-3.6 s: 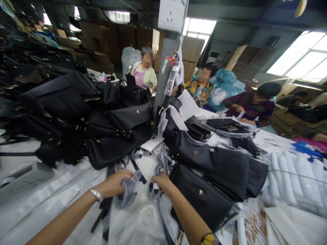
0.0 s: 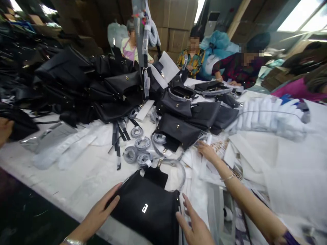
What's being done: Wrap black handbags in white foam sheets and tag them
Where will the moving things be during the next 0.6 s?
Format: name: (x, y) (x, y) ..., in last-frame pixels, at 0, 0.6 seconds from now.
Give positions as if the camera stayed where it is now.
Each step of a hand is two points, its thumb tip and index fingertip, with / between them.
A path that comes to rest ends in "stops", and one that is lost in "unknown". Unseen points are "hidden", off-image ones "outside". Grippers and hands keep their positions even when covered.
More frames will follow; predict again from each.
black handbag with gold clasp: (146, 206) outside
left hand: (117, 194)/(120, 184) outside/(108, 236)
right hand: (178, 213)/(180, 195) outside

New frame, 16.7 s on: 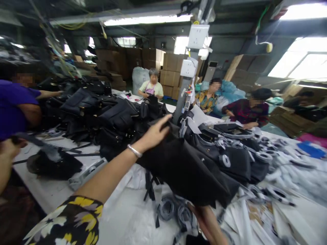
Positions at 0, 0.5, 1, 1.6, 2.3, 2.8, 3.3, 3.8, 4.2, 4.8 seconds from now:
black handbag with gold clasp: (197, 240) outside outside outside outside outside outside outside outside outside
white foam sheet: hidden hidden hidden hidden outside outside (299, 243) outside outside outside

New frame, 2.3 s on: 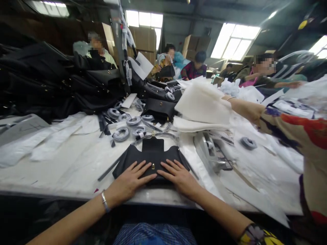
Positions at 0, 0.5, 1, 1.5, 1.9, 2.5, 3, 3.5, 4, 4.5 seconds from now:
black handbag with gold clasp: (151, 163) (150, 168) (147, 169) (144, 170) (142, 171) (144, 165) (147, 157) (146, 153) (146, 158) (146, 165)
white foam sheet: (203, 105) (203, 105) (195, 103) (193, 104) (146, 158) (146, 162) (150, 155) (149, 154) (148, 156) (149, 161)
left hand: (141, 182)/(156, 176) (151, 188)/(159, 175) unknown
right hand: (170, 182)/(158, 171) (166, 186)/(161, 171) (211, 115)/(201, 106) (204, 97)/(201, 93) (159, 175)/(150, 160) (153, 183)/(149, 165) (160, 170)/(153, 164) (162, 174)/(153, 168) (162, 177)/(154, 171) (161, 182)/(155, 166)

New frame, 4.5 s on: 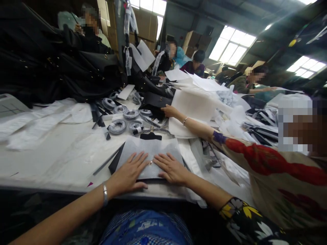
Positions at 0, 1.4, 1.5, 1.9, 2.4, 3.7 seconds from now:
black handbag with gold clasp: (148, 160) (147, 171) (147, 169) (149, 157) (150, 156) (146, 168)
white foam sheet: (150, 157) (151, 162) (151, 158) (151, 142) (151, 141) (148, 168)
left hand: (147, 186)/(150, 162) (141, 198)/(147, 174) (134, 187)/(141, 170) (140, 161)/(145, 153) (143, 154)/(144, 151) (148, 182)/(154, 166)
right hand: (158, 177)/(153, 161) (159, 201)/(155, 174) (163, 190)/(157, 172) (164, 160)/(158, 152) (162, 154)/(158, 151) (149, 140)/(149, 140)

